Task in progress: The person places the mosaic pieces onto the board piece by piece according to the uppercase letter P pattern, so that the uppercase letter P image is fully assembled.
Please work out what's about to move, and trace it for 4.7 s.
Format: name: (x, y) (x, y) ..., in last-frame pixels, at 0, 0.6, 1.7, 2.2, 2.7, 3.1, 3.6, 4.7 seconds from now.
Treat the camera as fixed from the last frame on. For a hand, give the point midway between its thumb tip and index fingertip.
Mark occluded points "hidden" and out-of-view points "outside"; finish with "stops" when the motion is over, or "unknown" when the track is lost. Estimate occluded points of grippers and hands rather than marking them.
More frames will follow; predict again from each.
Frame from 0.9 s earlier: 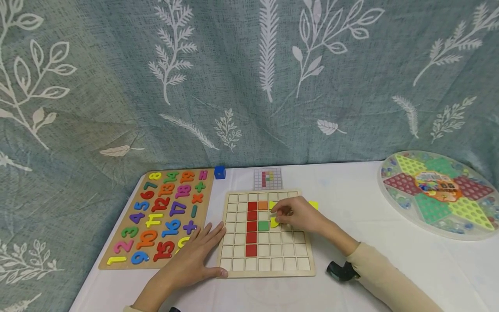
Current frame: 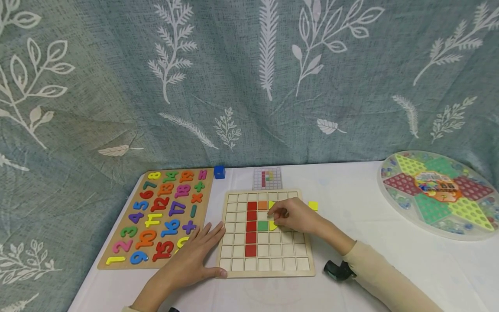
yellow square mosaic tile: (313, 205) hidden (313, 205) (313, 205) (311, 209) (304, 205) (287, 208) (273, 215)
right hand: (261, 218) (272, 208) (299, 203) (298, 203) (297, 200) (288, 198) (273, 200) (260, 208)

